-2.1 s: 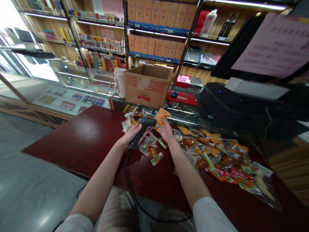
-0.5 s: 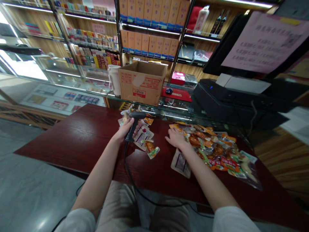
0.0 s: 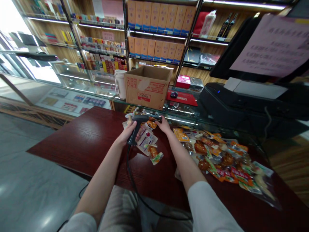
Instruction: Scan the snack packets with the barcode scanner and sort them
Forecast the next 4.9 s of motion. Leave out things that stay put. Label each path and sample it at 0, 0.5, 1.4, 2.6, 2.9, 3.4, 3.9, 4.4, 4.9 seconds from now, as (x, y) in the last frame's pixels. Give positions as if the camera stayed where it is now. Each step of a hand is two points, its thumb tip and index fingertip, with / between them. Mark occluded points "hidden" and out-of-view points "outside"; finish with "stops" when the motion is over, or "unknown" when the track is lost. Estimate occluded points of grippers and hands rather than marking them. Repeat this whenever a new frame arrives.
black barcode scanner: (137, 127) (135, 126) hidden (146, 131) (141, 129) (132, 125) (131, 125) (133, 124) (138, 128)
small brown meat snack packet: hidden (161, 120) (162, 124) (162, 124) (167, 124) (173, 131) hidden hidden hidden
small orange snack packet: (152, 124) (152, 124) (152, 124) (152, 124) (152, 124) (152, 124) (149, 123) (160, 122) (161, 121)
right hand: (156, 122)/(159, 118) (164, 116)/(165, 118) (162, 130)/(165, 119) (164, 124)/(165, 122) (165, 126)/(167, 122) (170, 134)/(168, 132) (150, 126)/(153, 120) (161, 122)/(161, 124) (162, 128)/(162, 124)

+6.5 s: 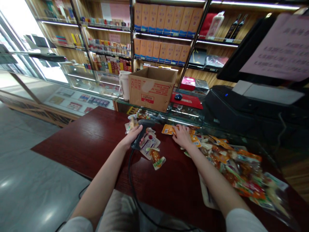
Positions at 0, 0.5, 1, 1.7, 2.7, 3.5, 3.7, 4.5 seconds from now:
small orange snack packet: (168, 130) (176, 133) stops
white packet with purple label: (151, 140) (151, 140) (153, 136) (167, 131) (177, 136) (183, 138) (183, 138) hidden
white packet with purple label: (146, 151) (146, 151) (146, 151) (146, 151) (146, 151) (146, 151) (161, 144) (170, 137)
left hand: (144, 124)/(147, 128) (140, 122)/(144, 126) (139, 122)/(142, 125) (142, 125)/(145, 129) (143, 124)/(144, 126) (141, 122)/(142, 125) (141, 123)/(142, 125) (149, 129)/(151, 132)
right hand: (174, 134)/(173, 128) (154, 133)/(156, 129) (156, 132)/(158, 132) (174, 123)/(176, 127) (186, 127)/(185, 123) (167, 135)/(165, 134) (161, 139)/(163, 139) (169, 131)/(172, 132)

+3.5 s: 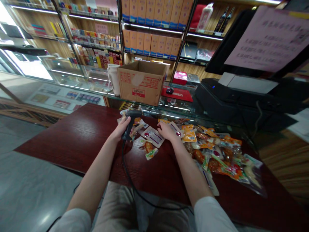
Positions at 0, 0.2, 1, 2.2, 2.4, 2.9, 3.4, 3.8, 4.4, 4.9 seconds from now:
black barcode scanner: (130, 122) (131, 122) (138, 127) (138, 125) (136, 123) (135, 123) (135, 123) (136, 123) (140, 127) (142, 128)
white packet with purple label: (153, 137) (154, 137) (161, 128) (167, 136) (176, 137) (182, 132) stops
green-edged drumstick packet: (150, 150) (150, 150) (150, 150) (150, 150) (150, 150) (152, 137) (162, 124) stops
left hand: (133, 116)/(134, 119) (133, 117)/(134, 119) (141, 122)/(143, 125) (141, 121)/(141, 124) (136, 118)/(139, 122) (136, 117)/(137, 120) (137, 117)/(139, 121) (136, 118)/(139, 122) (141, 122)/(143, 125) (144, 124)/(147, 128)
right hand: (160, 128)/(158, 127) (154, 132)/(156, 132) (162, 124)/(164, 124) (164, 134)/(163, 132) (171, 137)/(169, 133) (153, 138)/(154, 133) (162, 123)/(159, 123) stops

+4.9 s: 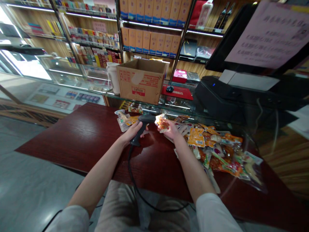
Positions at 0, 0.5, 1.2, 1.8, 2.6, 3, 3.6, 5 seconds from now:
black barcode scanner: (142, 127) (124, 116) (117, 117) (114, 116) (128, 120) (134, 124) (138, 125) (139, 126)
yellow-green meat snack packet: hidden (135, 109) (135, 109) (132, 107) (153, 116) (160, 119) (165, 122) (155, 123)
left hand: (144, 122)/(147, 126) (126, 112)/(126, 114) (118, 111)/(118, 114) (115, 111)/(115, 114) (129, 114)/(132, 114) (136, 119)/(139, 119) (139, 121)/(141, 121) (142, 121)/(144, 125)
right hand: (163, 121)/(161, 120) (167, 126)/(165, 124) (139, 114)/(141, 112) (137, 113)/(137, 109) (154, 121)/(157, 116) (159, 123)/(161, 120) (165, 123)/(161, 121) (158, 126)/(156, 123)

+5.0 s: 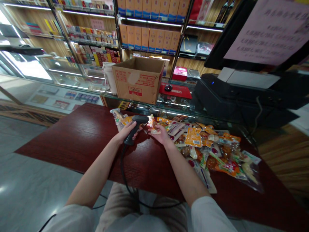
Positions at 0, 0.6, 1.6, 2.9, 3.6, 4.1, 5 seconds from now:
black barcode scanner: (135, 126) (122, 121) (127, 122) (120, 121) (114, 121) (124, 127) (133, 126)
yellow-green meat snack packet: (151, 124) (166, 125) hidden hidden hidden hidden hidden
clear chicken foot packet: (135, 130) (135, 130) (146, 126) (161, 133) (157, 140) (154, 147) (154, 147)
yellow-orange snack packet: (127, 120) (127, 120) (127, 120) (127, 120) (128, 121) (139, 130) (152, 119)
left hand: (138, 122)/(141, 125) (125, 115)/(125, 116) (129, 117)/(131, 118) (123, 114)/(123, 116) (115, 114)/(116, 117) (127, 120)/(128, 124) (136, 122)/(137, 126)
right hand: (154, 126)/(153, 124) (167, 124)/(167, 119) (152, 121)/(158, 119) (170, 122)/(172, 114) (135, 122)/(134, 119) (146, 135)/(148, 128) (154, 126)/(157, 122)

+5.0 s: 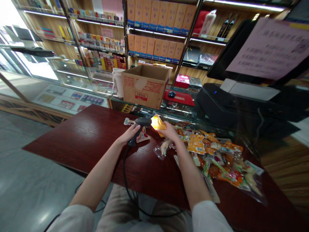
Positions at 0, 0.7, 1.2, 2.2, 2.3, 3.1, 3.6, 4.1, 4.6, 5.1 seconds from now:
black barcode scanner: (138, 129) (124, 124) stops
yellow-orange snack packet: (158, 124) (162, 127) (166, 126) stops
long clear chicken foot packet: (129, 122) (129, 122) (129, 122) (147, 114) (148, 113) (149, 117) (149, 117) (153, 119) (161, 132) (176, 139)
left hand: (141, 125)/(142, 130) (126, 117)/(128, 120) (126, 116)/(127, 120) stops
right hand: (158, 130)/(161, 127) (157, 131)/(156, 128) (149, 124)/(151, 119) (154, 122)/(158, 118) (155, 121)/(158, 119) (160, 122)/(160, 123) (161, 122)/(162, 123) (164, 119)/(162, 120) (164, 130)/(163, 126) (150, 129)/(151, 128)

